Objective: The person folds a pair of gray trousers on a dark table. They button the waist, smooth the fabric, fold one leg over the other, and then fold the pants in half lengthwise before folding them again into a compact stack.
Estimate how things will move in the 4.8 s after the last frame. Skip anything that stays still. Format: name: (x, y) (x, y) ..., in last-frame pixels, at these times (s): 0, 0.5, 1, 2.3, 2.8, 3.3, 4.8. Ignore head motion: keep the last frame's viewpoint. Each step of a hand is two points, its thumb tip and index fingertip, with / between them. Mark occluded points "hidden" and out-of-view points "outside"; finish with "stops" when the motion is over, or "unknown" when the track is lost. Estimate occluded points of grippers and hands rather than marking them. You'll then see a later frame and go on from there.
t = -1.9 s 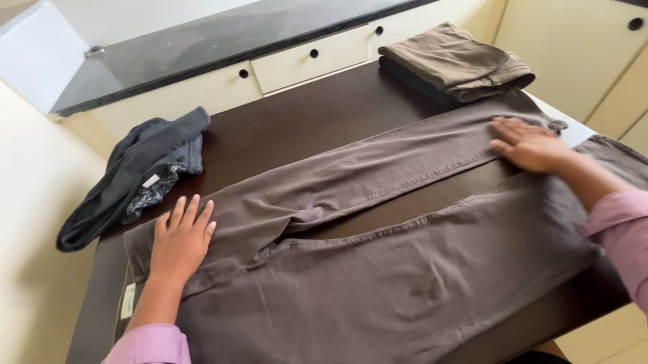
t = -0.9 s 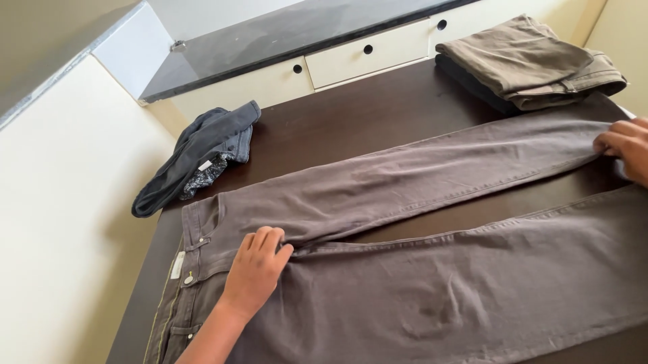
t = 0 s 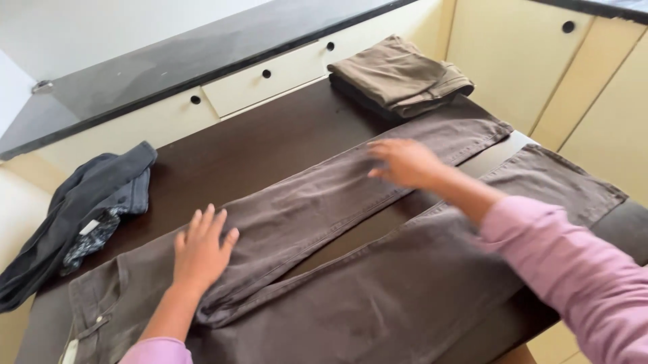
left hand: (231, 230)/(221, 212) (218, 257)/(210, 231) (282, 209)/(281, 189) (161, 268)/(152, 240) (173, 261)/(161, 239) (163, 292)/(155, 263) outside
right hand: (370, 174)/(369, 151) (451, 128)/(462, 106) (347, 173)/(339, 140) (406, 142)/(409, 117) (420, 141)/(424, 115) (420, 166)/(417, 140) (481, 190)/(484, 180)

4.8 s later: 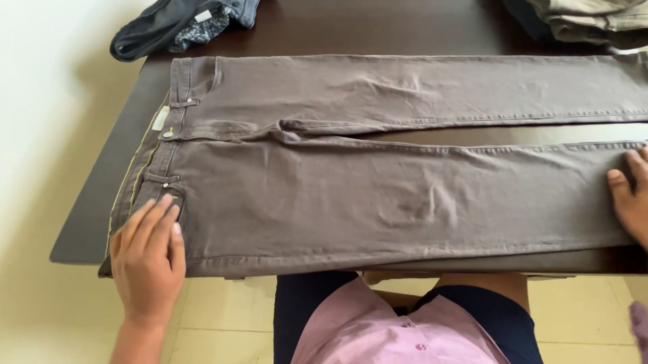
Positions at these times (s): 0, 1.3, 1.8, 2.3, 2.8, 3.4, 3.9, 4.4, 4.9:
gray trousers: (390, 164) (357, 161) (386, 166) (374, 164) (354, 118) (344, 113) (365, 113) (366, 115) (350, 96)
left hand: (180, 228)/(180, 209) (126, 289)/(129, 254) (237, 146)/(245, 132) (175, 104)/(130, 92) (174, 94)/(140, 92) (140, 80)/(120, 80) (151, 75)/(116, 54) (178, 39)/(158, 32) outside
right hand: (610, 179)/(624, 171) (385, 288)/(357, 241) (451, 239)/(438, 221) (397, 259)/(381, 242) (270, 149)/(245, 139) (279, 142)/(263, 125) (283, 153)/(265, 135) (282, 157)/(265, 141) (290, 158)/(262, 129)

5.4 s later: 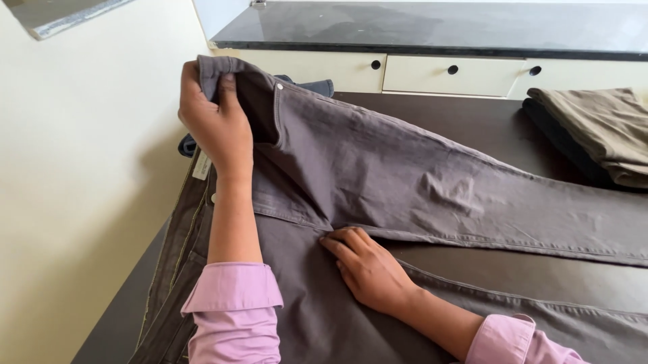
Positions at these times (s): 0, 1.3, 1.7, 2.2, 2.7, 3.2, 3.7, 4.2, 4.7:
gray trousers: (410, 222) (408, 266) (417, 275) (432, 298) (447, 305) (421, 300) (454, 306) (454, 289) (454, 289)
left hand: (229, 70)/(224, 76) (344, 180)/(340, 171) (342, 178)/(340, 167) (405, 218)/(396, 211) (364, 250)/(373, 252) (293, 209)/(296, 187) (311, 203)/(317, 191) (407, 199)/(407, 176) (296, 185)/(294, 163)
right hand: (340, 267)/(322, 242) (394, 230)/(396, 207) (460, 245)/(449, 240) (569, 256)/(565, 223) outside outside outside (470, 203)/(474, 177) (622, 219)/(647, 201)

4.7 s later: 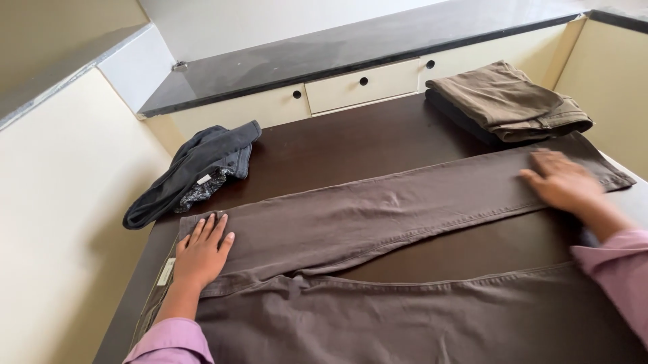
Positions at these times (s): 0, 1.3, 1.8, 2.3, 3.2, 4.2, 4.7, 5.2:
left hand: (233, 236)/(226, 214) (227, 237)/(212, 220) (227, 238)/(211, 220) (227, 237)/(211, 219) (222, 236)/(206, 219) stops
right hand: (523, 171)/(537, 150) (349, 235)/(355, 201) (403, 211)/(412, 181) (477, 195)/(488, 168) (360, 225)/(361, 191) (371, 211)/(373, 183) (412, 198)/(418, 183) (453, 174)/(471, 153)

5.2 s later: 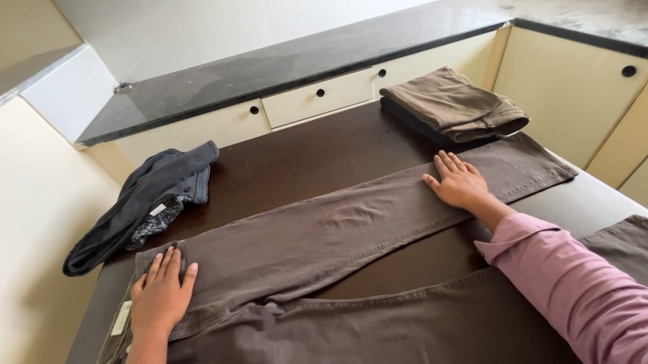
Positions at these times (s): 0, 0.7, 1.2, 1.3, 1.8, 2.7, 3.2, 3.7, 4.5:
left hand: (193, 268)/(175, 252) (192, 278)/(173, 259) (237, 256)/(236, 238) (270, 244)/(269, 225) (285, 248)/(276, 224) (287, 328)/(295, 292) (323, 335)/(326, 297) outside outside
right hand: (422, 176)/(435, 154) (505, 162)/(517, 141) (439, 182)/(441, 159) (385, 198)/(384, 172) (344, 218)/(344, 191) (566, 293)/(554, 252) (513, 248)/(514, 214) outside/(355, 337) (443, 307)/(449, 262)

